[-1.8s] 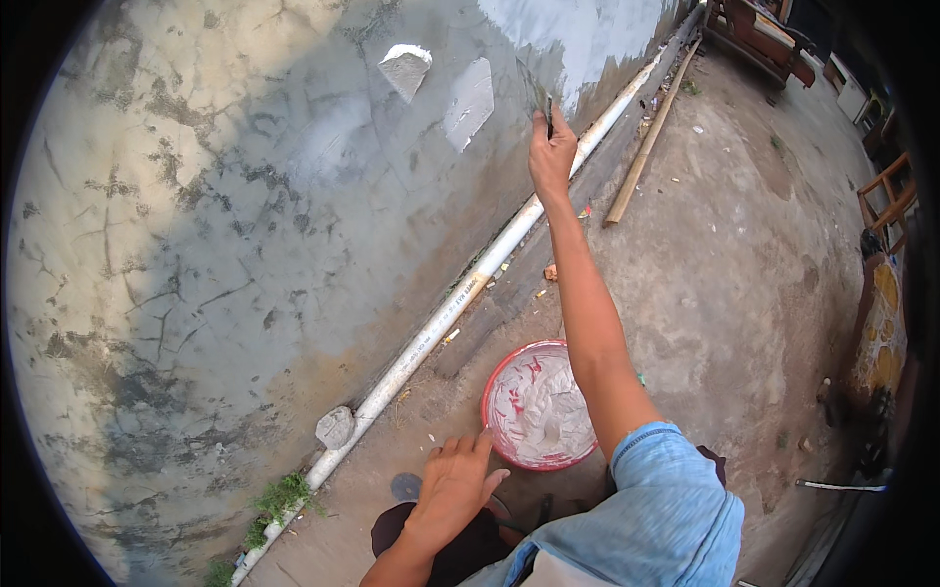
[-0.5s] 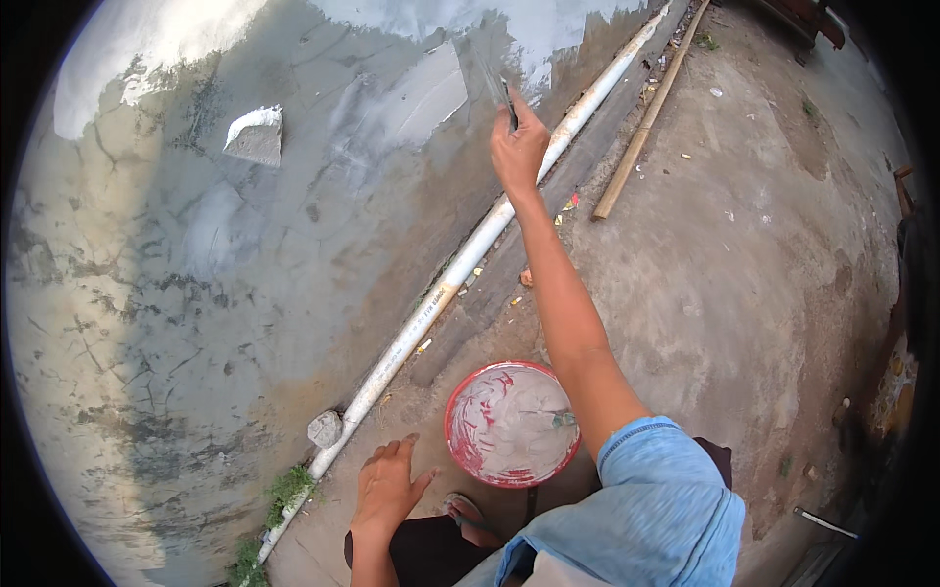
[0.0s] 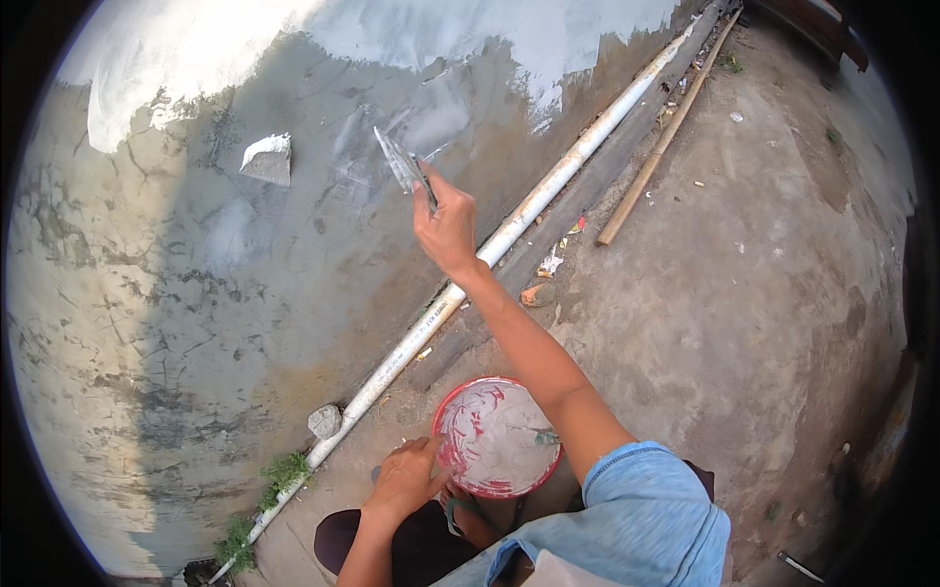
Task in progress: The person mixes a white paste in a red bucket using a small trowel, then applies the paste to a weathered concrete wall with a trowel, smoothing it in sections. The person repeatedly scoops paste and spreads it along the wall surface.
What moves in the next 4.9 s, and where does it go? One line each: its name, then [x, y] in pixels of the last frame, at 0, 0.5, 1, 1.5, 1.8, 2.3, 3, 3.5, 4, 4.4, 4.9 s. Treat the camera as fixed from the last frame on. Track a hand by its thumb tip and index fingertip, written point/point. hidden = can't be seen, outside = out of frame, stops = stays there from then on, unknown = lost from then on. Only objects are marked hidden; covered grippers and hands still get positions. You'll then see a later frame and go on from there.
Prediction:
wide flat metal putty scraper: [404, 164] [419, 110] [516, 80] [529, 39] [409, 122] [503, 46] [503, 105] [486, 113] [562, 99] [475, 145] [555, 98]
left hand: [450, 473]/[439, 440] [459, 479]/[450, 445] [454, 474]/[443, 443] [467, 466]/[457, 438] [475, 464]/[466, 435] [462, 472]/[454, 444] [473, 471]/[465, 440] [471, 475]/[467, 443] [476, 471]/[470, 438] [474, 477]/[468, 444] [472, 480]/[468, 446]
right hand: [417, 184]/[413, 161] [409, 153]/[423, 112] [511, 100]/[520, 83] [523, 61]/[524, 38] [416, 151]/[402, 122] [514, 63]/[512, 43] [508, 125]/[505, 104] [479, 147]/[484, 111] [564, 118]/[567, 104] [480, 180]/[476, 151] [551, 108]/[554, 97]

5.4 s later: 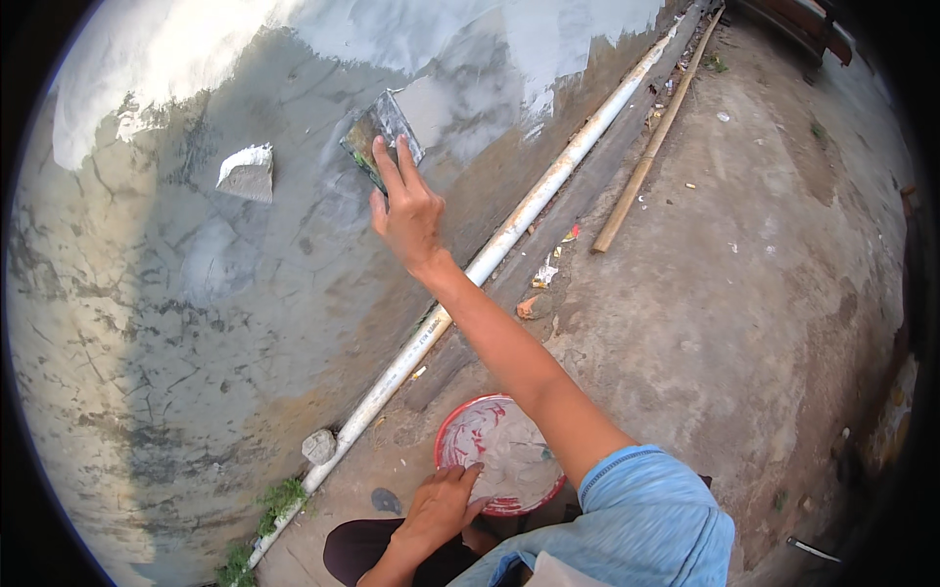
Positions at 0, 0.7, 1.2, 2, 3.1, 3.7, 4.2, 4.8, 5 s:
wide flat metal putty scraper: [380, 141] [438, 113] [481, 151] [515, 161] [394, 290] [342, 274] [458, 214] [534, 171] [536, 139]
left hand: [483, 502]/[478, 468] [479, 506]/[470, 474] [481, 515]/[468, 482] [481, 517]/[470, 486] [479, 521]/[466, 491] [484, 526]/[472, 492] [479, 530]/[467, 495] [479, 524]/[469, 488] [475, 518]/[463, 483]
right hand: [380, 192]/[377, 139] [444, 149]/[442, 115] [474, 186]/[478, 155] [515, 185]/[517, 160] [415, 313]/[404, 286] [366, 306]/[338, 279] [462, 245]/[463, 216] [535, 196]/[543, 170] [531, 169]/[542, 140]

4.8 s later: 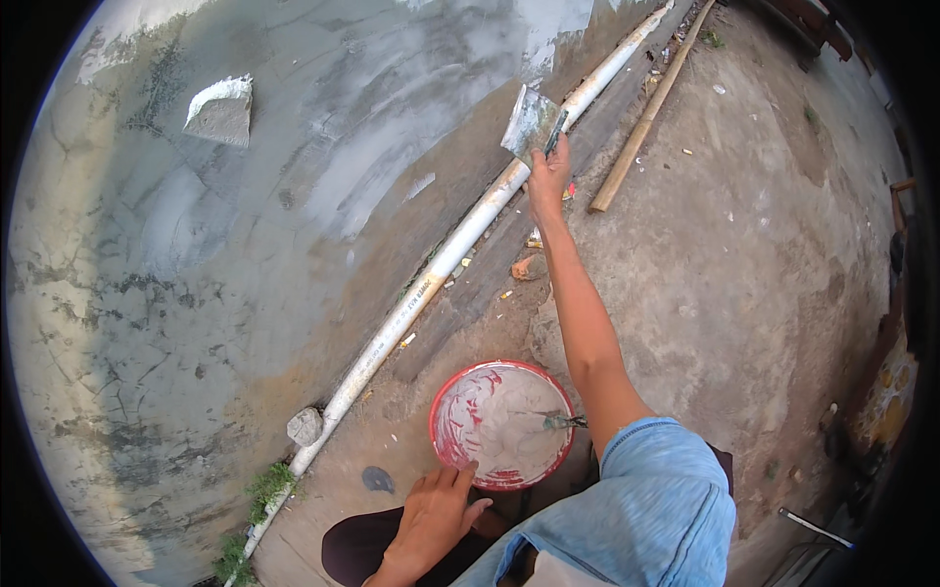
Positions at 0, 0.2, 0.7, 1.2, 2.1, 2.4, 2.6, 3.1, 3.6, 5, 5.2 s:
wide flat metal putty scraper: [535, 125] [535, 93] [506, 140] [458, 143] [474, 118] [548, 60] [509, 64] [558, 47] [564, 62] [370, 297] [500, 167]
left hand: [488, 503]/[475, 465] [483, 497]/[468, 460] [497, 483]/[482, 448] [493, 485]/[482, 451] [495, 479]/[487, 445] [492, 476]/[479, 443] [492, 479]/[480, 445] [488, 478]/[475, 444] [493, 476]/[484, 441] [495, 478]/[487, 441] [496, 486]/[483, 450]
right hand: [535, 150]/[544, 125] [529, 123]/[541, 95] [511, 172]/[512, 139] [460, 181]/[456, 138] [496, 147]/[487, 111] [536, 85]/[545, 56] [496, 94]/[507, 60] [555, 68]/[556, 45] [561, 86]/[560, 63] [392, 319]/[376, 292] [501, 190]/[506, 163]

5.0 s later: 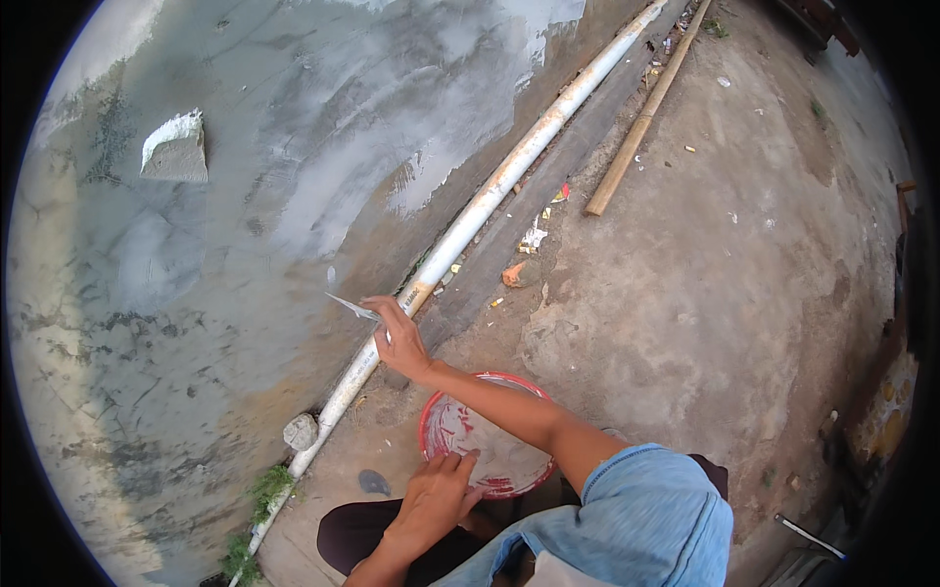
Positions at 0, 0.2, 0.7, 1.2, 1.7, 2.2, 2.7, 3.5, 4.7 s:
wide flat metal putty scraper: [357, 308] [490, 170] [384, 245] [332, 250] [328, 198] [384, 201] [460, 174] [363, 255] [277, 314]
left hand: [482, 492]/[475, 456] [483, 500]/[471, 465] [479, 504]/[468, 468] [469, 532]/[453, 498] [466, 533]/[451, 497] [459, 538]/[444, 501] [461, 540]/[448, 503] [473, 536]/[460, 500] [462, 542]/[449, 507]
right hand: [380, 329]/[362, 304] [491, 195]/[496, 165] [395, 274]/[382, 237] [347, 285]/[328, 245] [342, 239]/[322, 195] [377, 228]/[383, 187] [462, 207]/[464, 165] [369, 290]/[359, 250] [293, 315]/[280, 296]

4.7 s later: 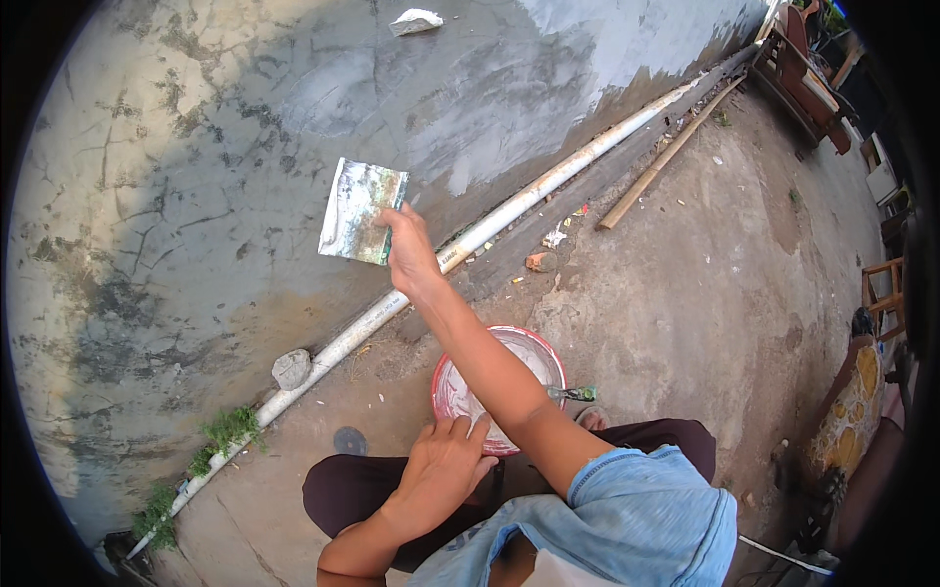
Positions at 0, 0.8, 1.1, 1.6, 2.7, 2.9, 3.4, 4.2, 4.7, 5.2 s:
wide flat metal putty scraper: [363, 211] [597, 59] [602, 147] [536, 188] [541, 140] [497, 148] [541, 143] [498, 187] [462, 190] [479, 214]
left hand: [492, 464]/[487, 421] [493, 470]/[486, 429] [496, 471]/[491, 427] [488, 470]/[483, 428] [484, 470]/[478, 427] [489, 470]/[485, 427] [491, 462]/[486, 419] [506, 449]/[499, 406] [479, 467]/[463, 424] [396, 502]/[401, 462]
right hand: [379, 216]/[372, 197] [594, 72]/[594, 59] [604, 151]/[605, 141] [532, 196]/[532, 189] [529, 161]/[537, 146] [483, 169]/[499, 141] [535, 163]/[539, 147] [490, 207]/[496, 199] [447, 213]/[463, 192] [465, 237]/[472, 217]

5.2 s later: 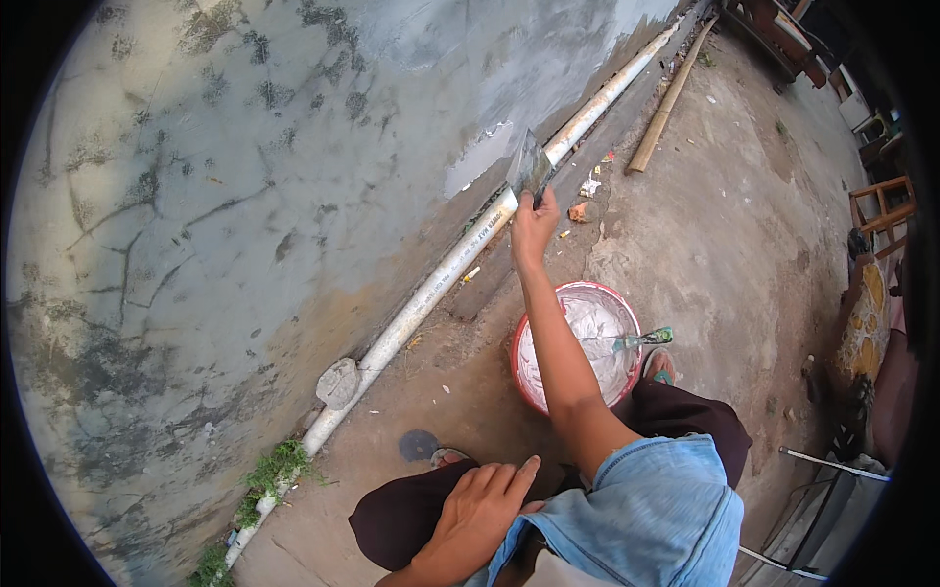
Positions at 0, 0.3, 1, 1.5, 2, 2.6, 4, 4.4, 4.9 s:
wide flat metal putty scraper: [530, 169] [501, 163] [490, 176] [534, 151] [417, 233] [477, 185] [424, 193] [368, 241] [420, 193]
left hand: [541, 502]/[535, 457] [511, 513]/[515, 471] [533, 505]/[527, 466] [531, 509]/[525, 470] [531, 509]/[525, 467] [534, 507]/[526, 466] [545, 496]/[537, 456] [543, 500]/[537, 459] [538, 507]/[530, 466]
right hand: [519, 196]/[521, 174] [497, 194]/[501, 164] [480, 203]/[487, 178] [523, 172]/[526, 155] [450, 250]/[446, 218] [479, 204]/[480, 189] [451, 230]/[453, 186] [387, 275]/[379, 236] [422, 237]/[424, 191]

